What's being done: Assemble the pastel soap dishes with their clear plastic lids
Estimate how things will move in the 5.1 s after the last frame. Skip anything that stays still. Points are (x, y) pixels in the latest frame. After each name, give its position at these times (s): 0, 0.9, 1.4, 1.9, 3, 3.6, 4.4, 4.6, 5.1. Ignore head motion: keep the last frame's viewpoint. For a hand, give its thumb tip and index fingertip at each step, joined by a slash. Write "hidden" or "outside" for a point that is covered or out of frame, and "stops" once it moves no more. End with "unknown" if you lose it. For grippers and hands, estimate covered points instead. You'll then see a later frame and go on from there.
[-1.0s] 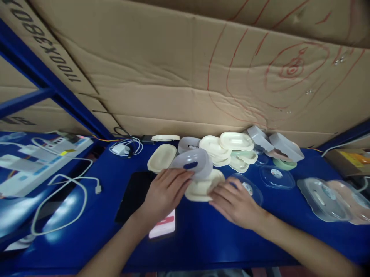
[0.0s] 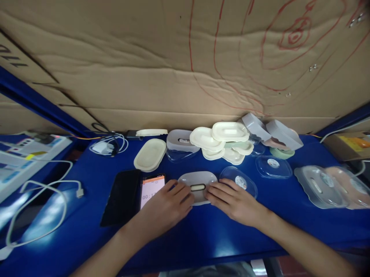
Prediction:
gray slotted soap dish: (198, 187) (212, 198) (208, 199) (209, 200) (302, 204) stops
clear lid with sticker: (239, 182) (212, 193) (208, 195) (208, 197) (302, 201) stops
gray slotted soap dish: (182, 141) (182, 141) (182, 141) (182, 141) (182, 141) (182, 141) (186, 141) (188, 141) (204, 190)
cream soap dish base: (205, 138) (205, 138) (205, 138) (205, 138) (205, 138) (202, 137) (206, 194) (207, 196) (205, 208)
left hand: (190, 203)/(190, 202) (197, 211)/(204, 184) (198, 216)/(207, 187) (197, 214)/(207, 185) (195, 199)/(201, 191) (166, 165)/(167, 152) (174, 151)/(180, 143) (181, 154)/(185, 150) (196, 208)/(200, 204)
right hand: (214, 202)/(204, 196) (224, 209)/(212, 186) (214, 218)/(199, 201) (210, 216)/(199, 197) (273, 196)/(275, 176) (208, 152)/(205, 144) (216, 213)/(211, 209) (223, 200)/(217, 190) (213, 214)/(207, 203)

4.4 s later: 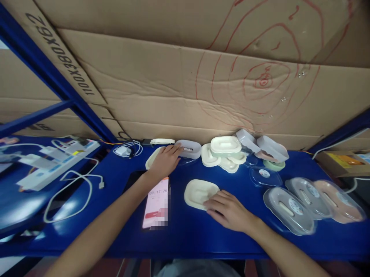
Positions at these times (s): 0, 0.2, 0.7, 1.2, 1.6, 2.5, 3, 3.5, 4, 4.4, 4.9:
gray slotted soap dish: (188, 149) (190, 149) (200, 190) (200, 191) (199, 188) (193, 182) (202, 194) (201, 195) (201, 195) (205, 193) (314, 159)
cream soap dish base: (202, 194) (202, 195) (200, 206) (199, 206) (200, 202) hidden hidden hidden hidden hidden hidden
clear lid with sticker: (265, 176) (265, 176) (265, 176) (265, 176) (265, 176) (235, 184) (203, 191) (202, 192) (202, 192) (206, 189) (315, 156)
left hand: (179, 157)/(184, 151) (184, 159)/(188, 156) (193, 205)/(196, 202) (192, 206)/(194, 204) (191, 205)/(194, 202) (184, 193)/(190, 183) (193, 207)/(201, 192) (191, 208)/(195, 194) (191, 205)/(198, 193) (189, 203)/(196, 191) (189, 198)/(195, 193)
right hand: (209, 211)/(205, 208) (215, 199)/(211, 190) (207, 212)/(202, 202) (205, 208)/(202, 201) (214, 193)/(213, 183) (229, 193)/(233, 173) (205, 214)/(204, 189) (207, 211)/(198, 197) (207, 212)/(199, 194) (211, 211)/(205, 188) (311, 160)/(328, 157)

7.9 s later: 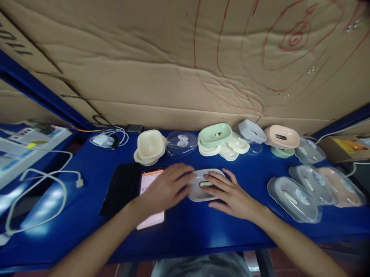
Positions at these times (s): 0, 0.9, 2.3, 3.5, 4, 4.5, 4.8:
gray slotted soap dish: (205, 185) (209, 184) (207, 184) (206, 182) (253, 167) (340, 168) (341, 167)
clear lid with sticker: (182, 142) (200, 163) (207, 179) (206, 177) (254, 164) (342, 165) (344, 164)
left hand: (190, 184)/(196, 175) (190, 180)/(201, 171) (198, 197)/(208, 192) (198, 192)/(206, 182) (194, 184)/(200, 172) (196, 186)/(200, 179) (187, 173)/(191, 167)
right hand: (210, 203)/(201, 189) (215, 197)/(218, 168) (218, 196)/(210, 180) (215, 192)/(209, 173) (254, 179)/(261, 162) (321, 171)/(345, 162) (326, 169)/(357, 158)

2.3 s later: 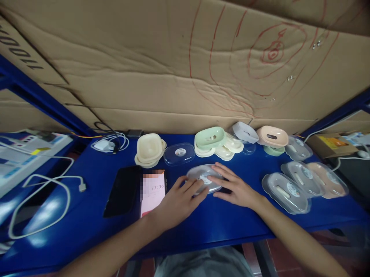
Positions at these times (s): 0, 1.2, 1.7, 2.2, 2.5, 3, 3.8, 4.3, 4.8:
gray slotted soap dish: (205, 181) (205, 179) (243, 161) (322, 162) stops
clear lid with sticker: (205, 177) (205, 175) (244, 158) (324, 159) stops
cream soap dish base: (150, 147) (150, 147) (150, 147) (150, 147) (150, 147) (150, 144) (203, 180) (208, 190) (207, 203)
green slotted soap dish: (209, 137) (209, 137) (209, 137) (209, 137) (209, 137) (209, 137) (209, 137) (210, 148) (207, 187)
left hand: (197, 195)/(206, 190) (197, 190)/(204, 180) (194, 183)/(199, 171) (195, 184)/(199, 178) (186, 173)/(190, 167) (160, 157)/(154, 147) (190, 195)/(196, 195) (193, 188)/(199, 181) (200, 208)/(201, 200)
right hand: (216, 193)/(208, 178) (213, 190)/(207, 172) (248, 175)/(252, 158) (310, 166)/(330, 157) (313, 164)/(338, 153) (215, 177)/(206, 166) (217, 169)/(212, 156) (217, 162)/(213, 156) (216, 208)/(210, 197)

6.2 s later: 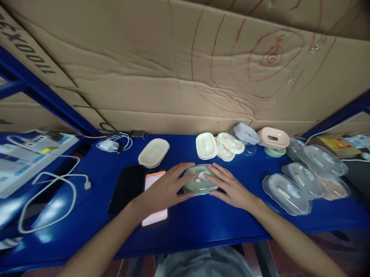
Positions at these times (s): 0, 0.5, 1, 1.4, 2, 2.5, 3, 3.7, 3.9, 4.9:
green slotted soap dish: (200, 181) (199, 182) (185, 165) (180, 155) (180, 145) stops
clear lid with sticker: (201, 177) (200, 178) (184, 162) (179, 151) (179, 141) stops
cream soap dish base: (154, 152) (154, 152) (154, 152) (154, 152) (149, 149) (183, 163) (201, 184) (195, 187) (202, 186) hidden
gray slotted soap dish: (246, 133) (246, 133) (246, 133) (246, 133) (246, 133) (246, 133) (243, 133) (211, 175) (207, 178) (205, 184)
left hand: (193, 193)/(199, 176) (192, 198)/(194, 181) (172, 172)/(178, 160) (183, 169)/(181, 160) (153, 160)/(152, 162) (182, 176)/(183, 177) (195, 202)/(194, 198) (198, 192)/(202, 185) (196, 194)/(197, 189) (195, 199)/(194, 196)
right hand: (212, 193)/(204, 175) (209, 194)/(200, 180) (212, 188)/(207, 170) (213, 184)/(208, 168) (225, 167)/(227, 152) (237, 156)/(238, 143) (241, 145)/(239, 137) (205, 196)/(196, 189) (210, 199)/(204, 188) (229, 153)/(230, 140)

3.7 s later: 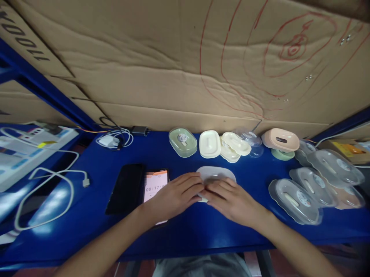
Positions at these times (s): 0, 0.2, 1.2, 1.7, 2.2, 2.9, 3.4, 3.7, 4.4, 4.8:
gray slotted soap dish: (216, 178) (211, 181) (208, 187) (210, 188) (207, 180) (208, 180) (206, 181) (202, 181) stops
clear lid with sticker: (250, 138) (250, 138) (250, 138) (255, 141) (248, 141) (250, 141) (206, 177) (204, 176) stops
left hand: (201, 196)/(206, 189) (199, 197)/(201, 192) (198, 201)/(197, 199) (200, 196)/(198, 195) (198, 191)/(197, 189) (197, 191)/(198, 190) (193, 188)/(201, 170) (193, 188)/(199, 175) (193, 186)/(198, 172) (193, 186)/(201, 171)
right hand: (210, 200)/(200, 193) (214, 204)/(208, 191) (236, 155)/(237, 140) (241, 150)/(245, 138) (244, 149)/(245, 140) (245, 145)/(249, 138) (216, 185)/(212, 172) (212, 189)/(207, 171) (213, 185)/(209, 168) (211, 186)/(206, 172)

